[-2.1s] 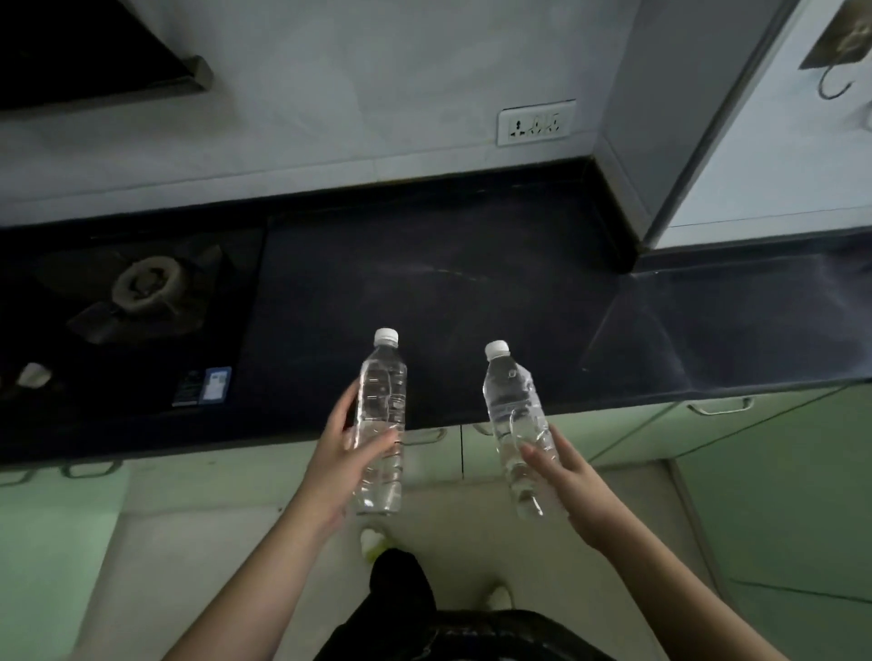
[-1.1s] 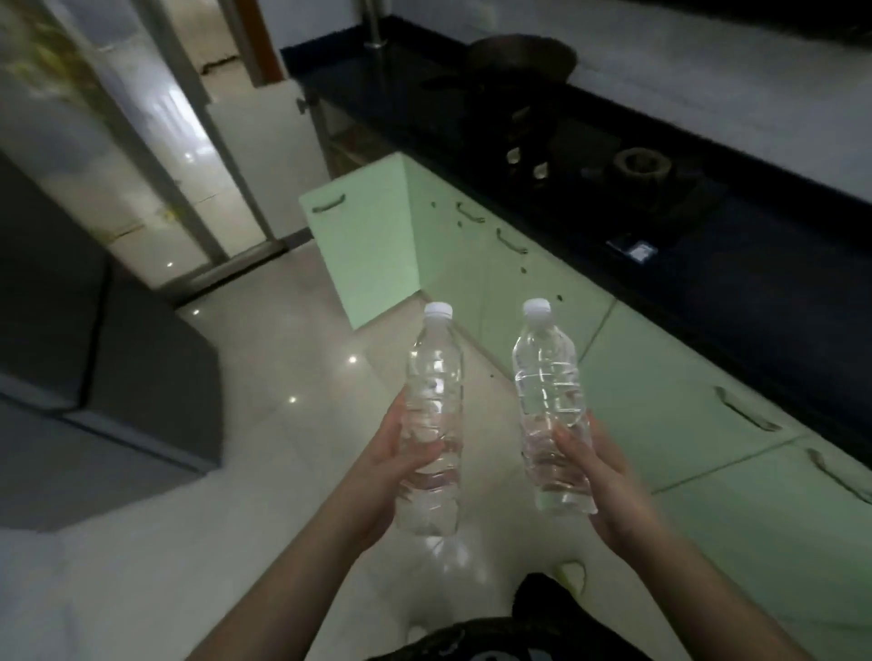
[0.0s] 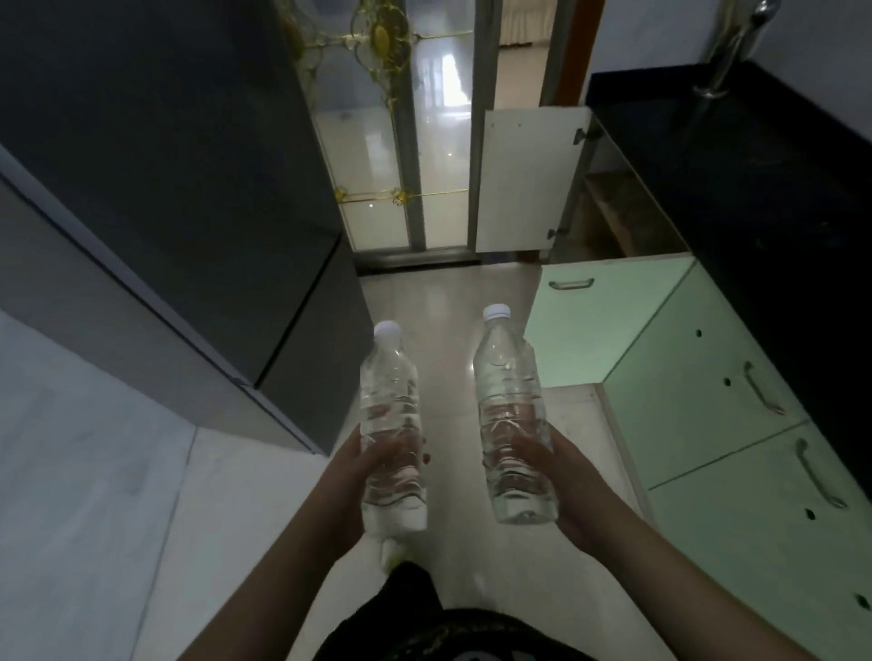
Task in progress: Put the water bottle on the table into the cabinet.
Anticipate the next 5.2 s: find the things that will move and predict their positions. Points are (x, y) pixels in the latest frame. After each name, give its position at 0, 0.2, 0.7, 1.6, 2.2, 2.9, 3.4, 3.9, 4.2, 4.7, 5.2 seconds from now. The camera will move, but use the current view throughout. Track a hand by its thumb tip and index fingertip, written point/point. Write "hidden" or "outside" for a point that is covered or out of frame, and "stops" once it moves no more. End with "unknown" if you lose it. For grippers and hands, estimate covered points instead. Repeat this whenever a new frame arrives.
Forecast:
slim clear water bottle: (391, 429) (372, 348) (377, 195) (491, 101) (527, 94) (576, 133) (580, 168) (603, 173) (607, 183) (609, 194) (621, 190)
wider clear water bottle: (512, 416) (465, 323) (443, 181) (534, 112) (541, 101) (581, 149) (584, 182) (608, 193) (612, 196) (609, 200) (624, 201)
left hand: (413, 445)/(418, 435) (384, 362)/(390, 354) (387, 209)/(392, 214) (495, 115)/(497, 115) (525, 109)/(535, 112) (564, 154)/(580, 142) (571, 183)/(583, 175) (602, 189)/(611, 180) (600, 196)/(618, 192) (604, 203)/(621, 201) (614, 210)/(630, 187)
right hand: (502, 443)/(490, 433) (459, 344)/(452, 350) (438, 189)/(441, 211) (527, 118)/(530, 133) (527, 103)/(540, 126) (558, 157)/(583, 158) (565, 182)/(585, 196) (592, 199)/(618, 207) (597, 201)/(625, 214) (598, 211)/(623, 209) (612, 215)/(639, 209)

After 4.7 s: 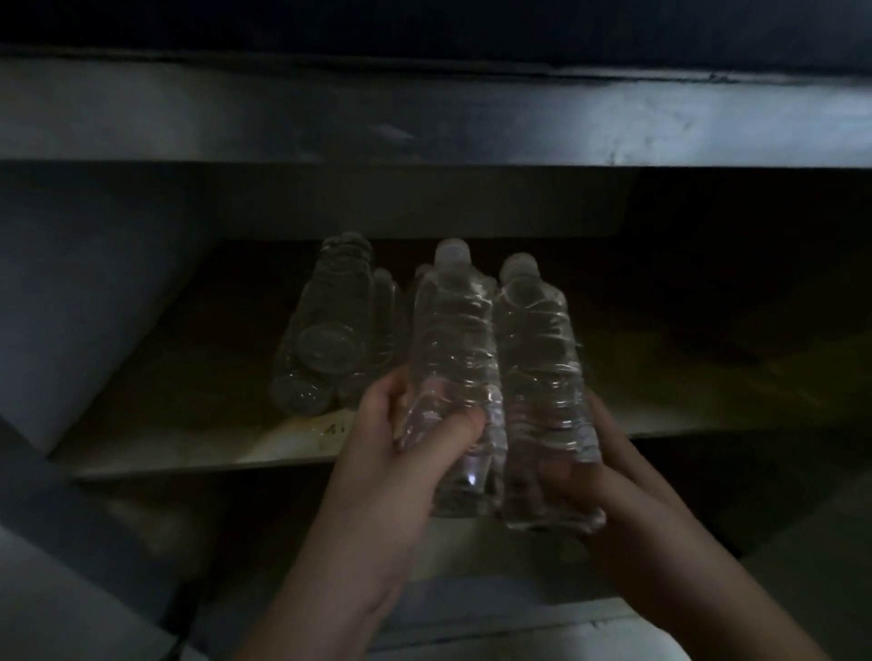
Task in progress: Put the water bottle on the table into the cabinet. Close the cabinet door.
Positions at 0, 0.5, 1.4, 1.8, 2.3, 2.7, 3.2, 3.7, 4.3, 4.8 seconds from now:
slim clear water bottle: (454, 379) (424, 325) (432, 300) (435, 292) (416, 301) (409, 301) (411, 300) (406, 339) hidden hidden
wider clear water bottle: (542, 393) (550, 330) (509, 309) (509, 302) (512, 299) (498, 296) (495, 294) (500, 338) hidden hidden
left hand: (496, 424)/(447, 355) (452, 400)/(402, 293) (443, 394)/(408, 318) (474, 340)/(440, 271) (429, 393)/(411, 326) (423, 380)/(409, 332) (437, 406)/(409, 311) (426, 464)/(397, 371) unknown
right hand: (542, 480)/(536, 359) (513, 416)/(604, 299) (481, 361)/(542, 295) (487, 371)/(543, 294) (510, 385)/(527, 318) (500, 383)/(507, 311) (490, 382)/(508, 304) (542, 503)/(520, 419) unknown

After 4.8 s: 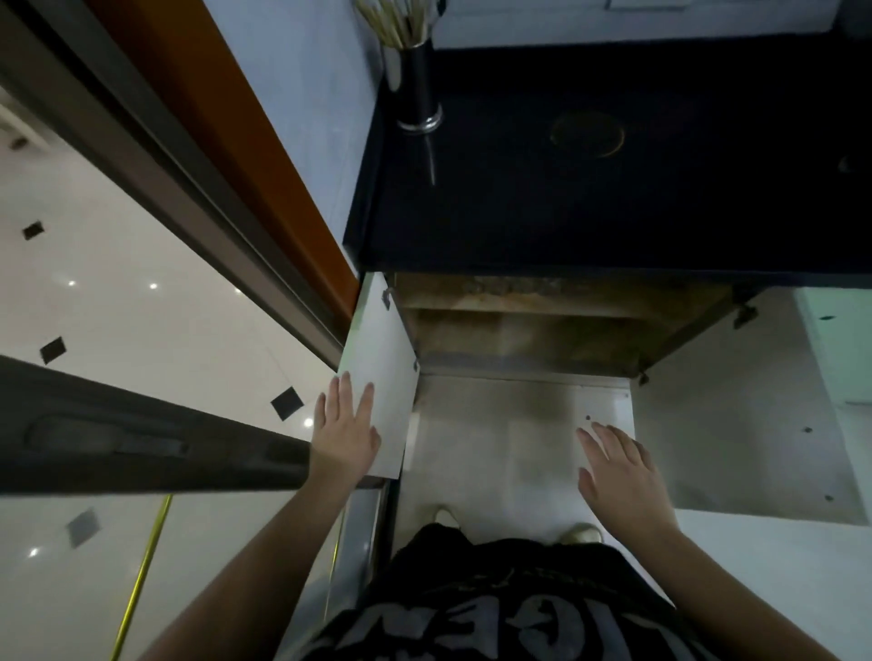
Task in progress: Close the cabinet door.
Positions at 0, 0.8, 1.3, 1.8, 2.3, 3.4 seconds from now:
pale green cabinet door: (381, 368) (427, 367) (445, 365) (434, 357) (443, 340) (508, 289)
pale green cabinet door: (743, 416) (743, 416) (752, 411) (678, 375) (669, 367) (626, 315)
left hand: (378, 420)/(366, 376) (510, 433)/(467, 390) (530, 406)/(497, 411) (467, 394)/(477, 395) (457, 357)/(472, 385) (501, 293)/(530, 304)
right hand: (588, 483)/(588, 443) (785, 464)/(797, 416) (799, 485)/(829, 484) (750, 438)/(730, 441) (702, 375)/(667, 386) (652, 301)/(622, 298)

